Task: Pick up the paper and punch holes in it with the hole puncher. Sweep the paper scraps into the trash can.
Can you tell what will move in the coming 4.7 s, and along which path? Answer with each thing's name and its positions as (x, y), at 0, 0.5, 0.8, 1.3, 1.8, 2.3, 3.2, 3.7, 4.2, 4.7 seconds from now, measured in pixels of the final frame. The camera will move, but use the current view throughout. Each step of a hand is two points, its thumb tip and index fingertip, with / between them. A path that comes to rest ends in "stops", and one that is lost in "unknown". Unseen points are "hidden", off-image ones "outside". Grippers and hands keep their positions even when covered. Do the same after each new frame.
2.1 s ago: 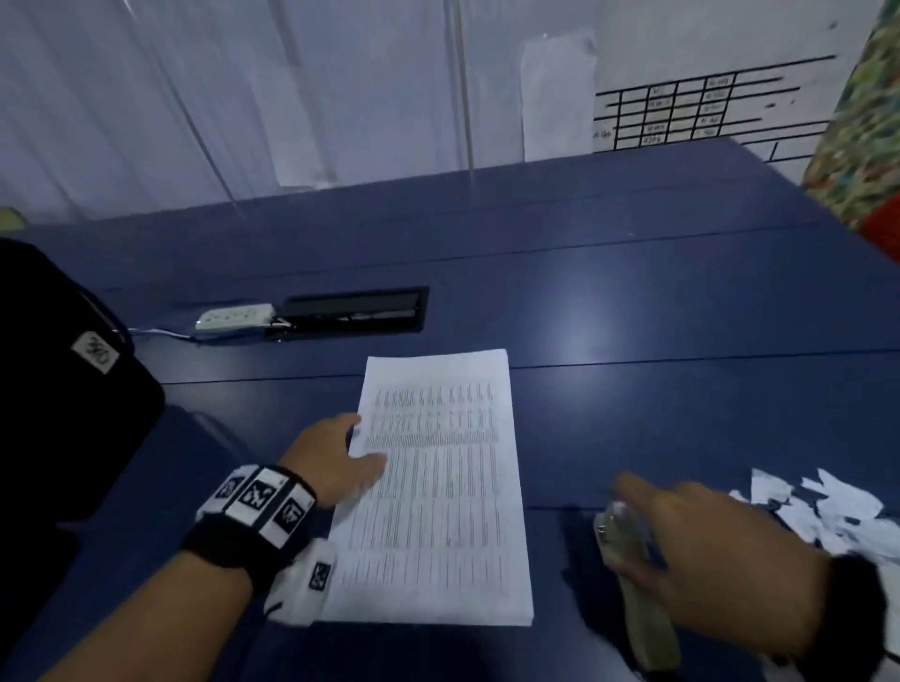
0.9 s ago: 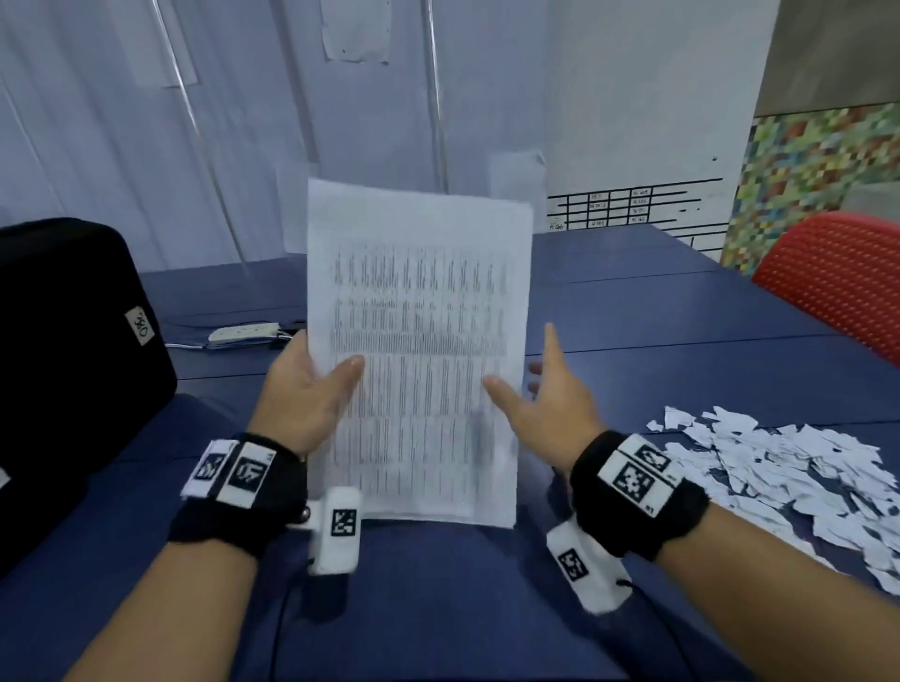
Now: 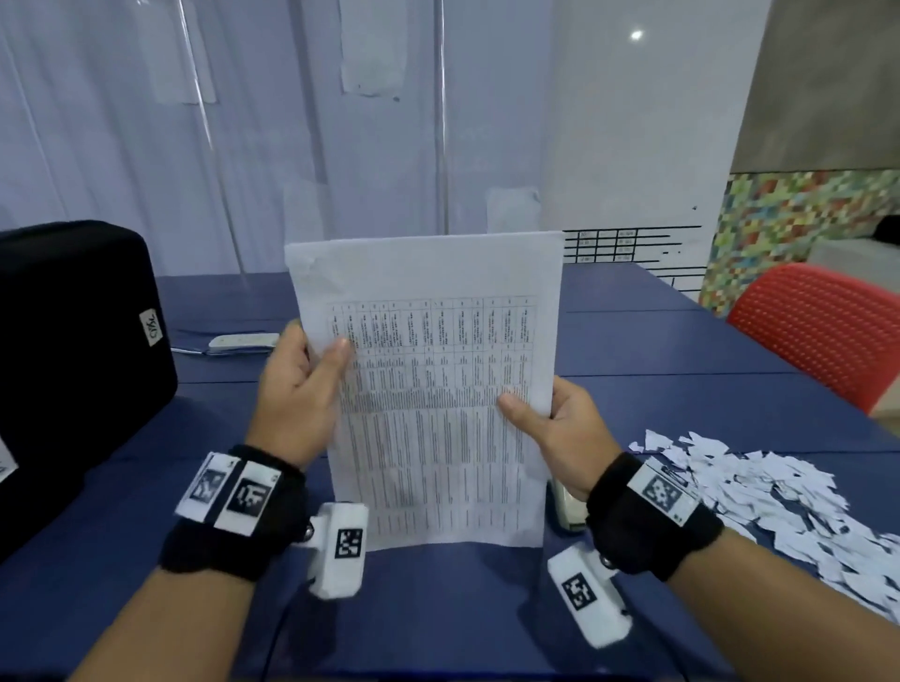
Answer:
stack of printed paper sheets: (435, 394) (433, 400) (438, 411) (453, 435) (427, 463) (433, 466) (422, 459) (426, 493) (416, 513) (504, 531)
grey-green stapler-style hole puncher: (567, 506) (542, 461) (567, 414) (643, 258) (593, 333) (592, 341) (599, 336) (570, 452) (574, 462) (574, 462)
left hand: (339, 338)/(347, 326) (344, 315)/(356, 309) (350, 320)/(358, 317) (444, 300)/(435, 315) (480, 344)/(464, 354) (487, 350)/(470, 359) (434, 333)/(419, 339) (368, 424)/(373, 410) (386, 440)/(363, 437) (669, 452)/(653, 414)
right hand: (502, 396)/(495, 377) (550, 482)/(558, 478) (551, 430)/(581, 439) (597, 293)/(624, 235) (550, 382)/(566, 322) (553, 379)/(582, 338) (570, 354)/(602, 357) (563, 411)/(570, 445) (565, 405)/(585, 423) outside

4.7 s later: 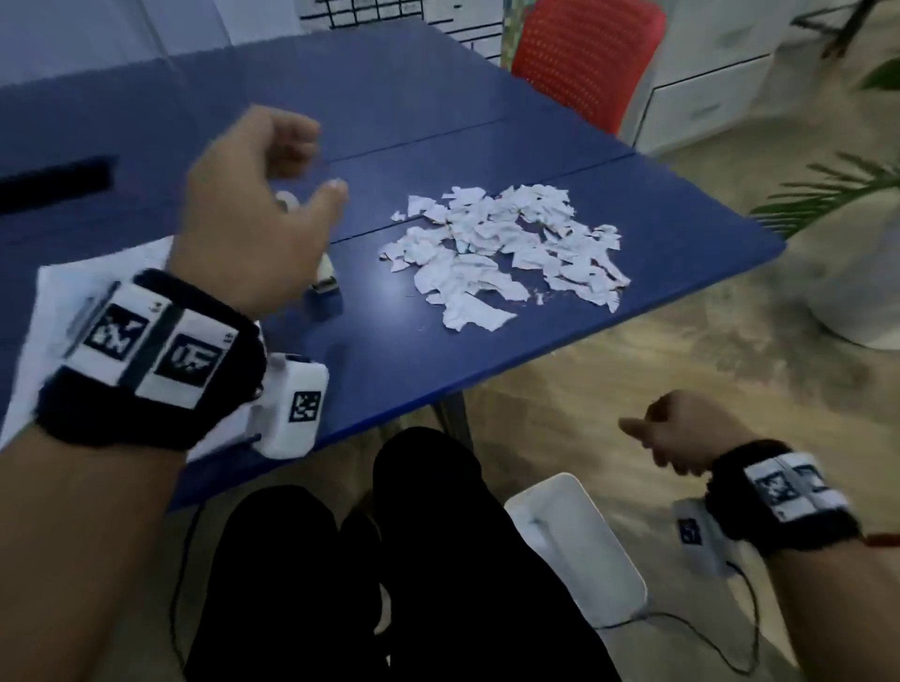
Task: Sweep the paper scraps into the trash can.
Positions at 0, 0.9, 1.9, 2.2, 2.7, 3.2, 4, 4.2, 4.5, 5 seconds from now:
pile of torn white paper scraps: (506, 250) (532, 236) (542, 232) (520, 236) (539, 222) (518, 228) (522, 217) (522, 221) (532, 211) (512, 218)
small white trash can: (577, 546) (572, 510) (649, 443) (616, 426) (636, 445) (629, 418) (670, 427) (676, 425) (699, 436) (702, 426)
left hand: (339, 176)/(320, 135) (522, 291)/(503, 250) (630, 360)/(635, 325) (544, 320)/(518, 277) (616, 384)/(615, 352) (502, 314)/(458, 271) (617, 309)/(607, 257) (618, 335)/(616, 286) (656, 374)/(653, 359) (614, 326)/(569, 273)
right hand: (620, 421)/(656, 455) (621, 533)/(620, 529) (688, 409)/(678, 410) (676, 401)/(667, 398) (672, 399)/(658, 397) (689, 397)/(673, 397) (723, 394)/(712, 398) (729, 394)/(714, 397) (736, 396)/(725, 399) (739, 395)/(735, 396)

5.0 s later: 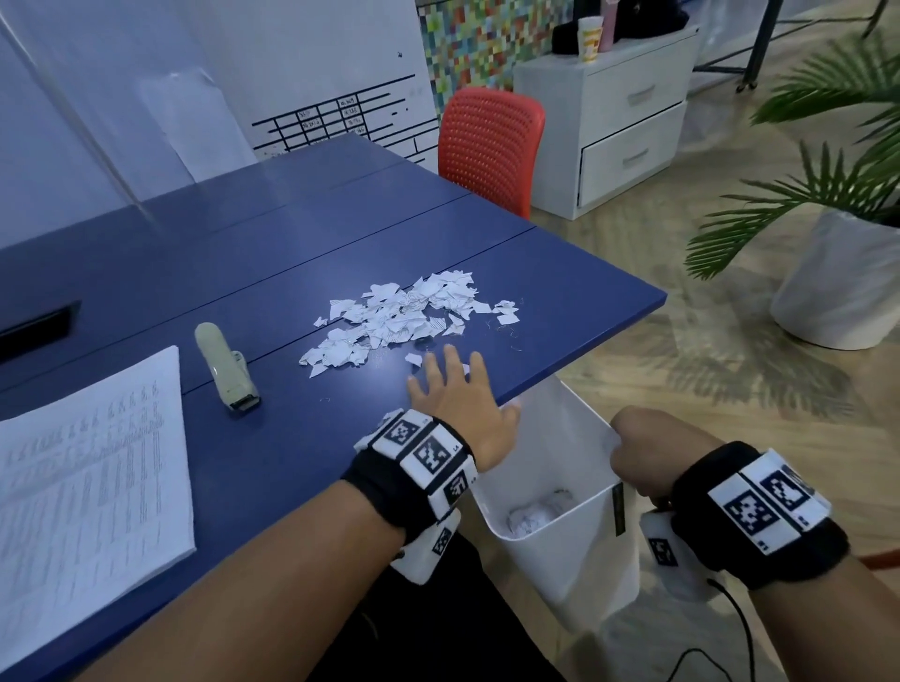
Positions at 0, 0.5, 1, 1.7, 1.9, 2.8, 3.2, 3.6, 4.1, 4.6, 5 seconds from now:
pile of torn white paper scraps: (405, 318) (398, 310) (405, 314) (413, 311) (416, 310) (437, 301) (415, 304) (414, 303) (420, 303) (416, 302) (407, 304)
small white trash can: (560, 503) (542, 508) (515, 507) (518, 515) (519, 516) (522, 511) (540, 505) (544, 506) (565, 491) (575, 487) (576, 477)
left hand: (513, 401)/(473, 355) (465, 370)/(461, 323) (436, 423)/(423, 403) (353, 368)/(326, 334) (363, 379)/(331, 345) (433, 339)/(416, 294) (483, 448)/(481, 413) (518, 392)/(524, 359) (525, 391)/(510, 366) (545, 355)/(541, 325) (540, 351)/(525, 333)
right hand: (632, 452)/(624, 455) (615, 458)/(607, 462) (583, 450)/(576, 457) (584, 451)/(577, 454) (587, 452)/(580, 455) (593, 450)/(582, 454) (604, 446)/(594, 452) (613, 446)/(603, 451) (627, 430)/(622, 433) (647, 425)/(640, 437) (647, 417)/(642, 432)

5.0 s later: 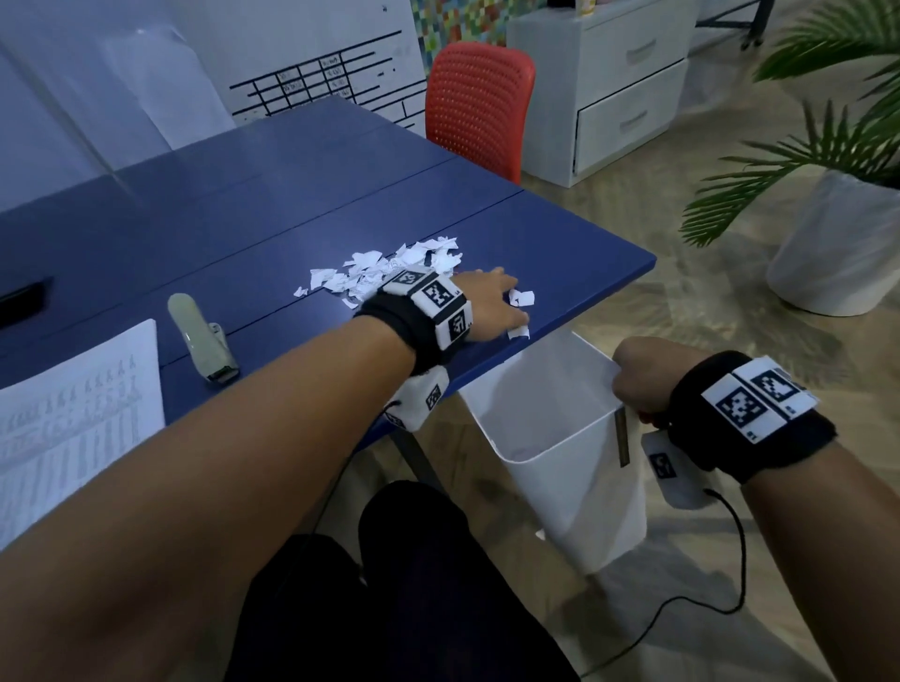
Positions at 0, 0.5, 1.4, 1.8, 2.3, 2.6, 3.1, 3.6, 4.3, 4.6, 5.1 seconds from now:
pile of torn white paper scraps: (387, 270) (385, 265) (386, 267) (379, 265) (431, 265) (499, 323) (343, 267) (515, 280) (396, 271) (352, 267) (470, 351)
small white trash can: (560, 443) (574, 448) (573, 449) (574, 454) (570, 450) (587, 449) (581, 441) (584, 442) (558, 459) (546, 459) (525, 470)
left hand: (524, 317)/(510, 298) (571, 333)/(579, 304) (535, 340)/(522, 313) (569, 346)/(573, 307) (484, 317)/(469, 291) (553, 396)/(560, 355) (508, 257)/(493, 215) (530, 309)/(527, 271) (417, 268)/(408, 228) (359, 291)/(354, 285) (498, 407)/(490, 344)
right hand: (631, 381)/(627, 396) (638, 379)/(628, 391) (645, 381)/(634, 388) (642, 383)/(631, 393) (641, 378)/(632, 387) (653, 378)/(641, 392) (655, 369)/(645, 381) (661, 370)/(652, 382) (633, 387)/(623, 397) (617, 388)/(607, 395) (586, 395)/(578, 404)

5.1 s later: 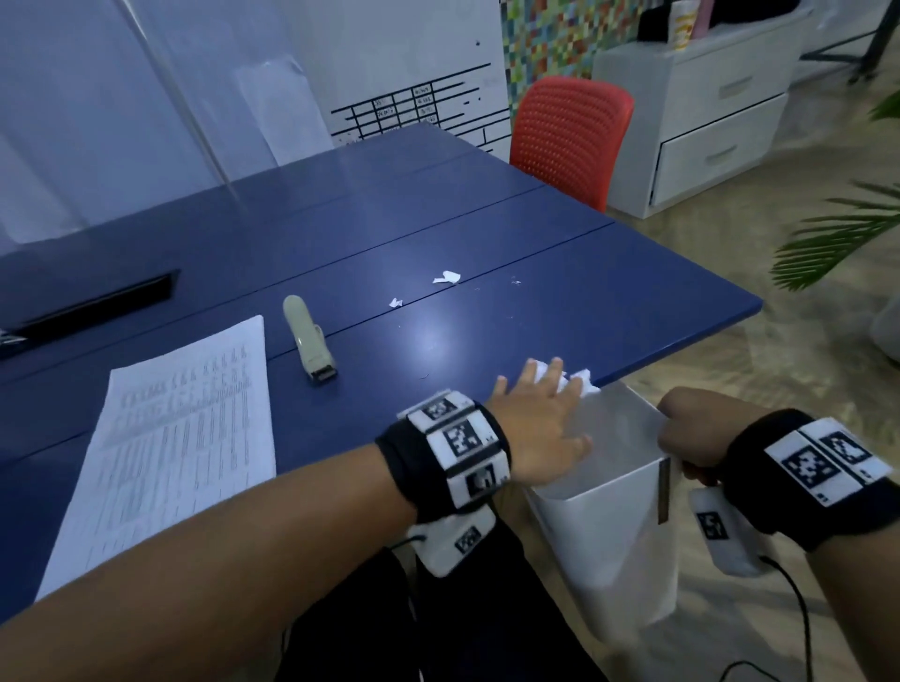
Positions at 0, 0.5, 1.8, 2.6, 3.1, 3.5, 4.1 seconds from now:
pile of torn white paper scraps: (565, 378) (444, 276) (444, 276) (618, 379) (593, 481) stops
small white trash can: (607, 506) (599, 505) (597, 492) (630, 509) (616, 487) (620, 486) (647, 527)
left hand: (590, 437)/(583, 374) (483, 319)/(477, 280) (490, 284)/(467, 249) (634, 451)/(634, 381) (489, 278)/(462, 248) (532, 302)/(507, 270) (671, 490)/(676, 420)
right hand: (682, 438)/(671, 445) (682, 436)/(671, 443) (674, 424)/(660, 431) (688, 427)/(678, 437) (701, 425)/(687, 429) (712, 425)/(696, 433) (716, 428)/(709, 444)

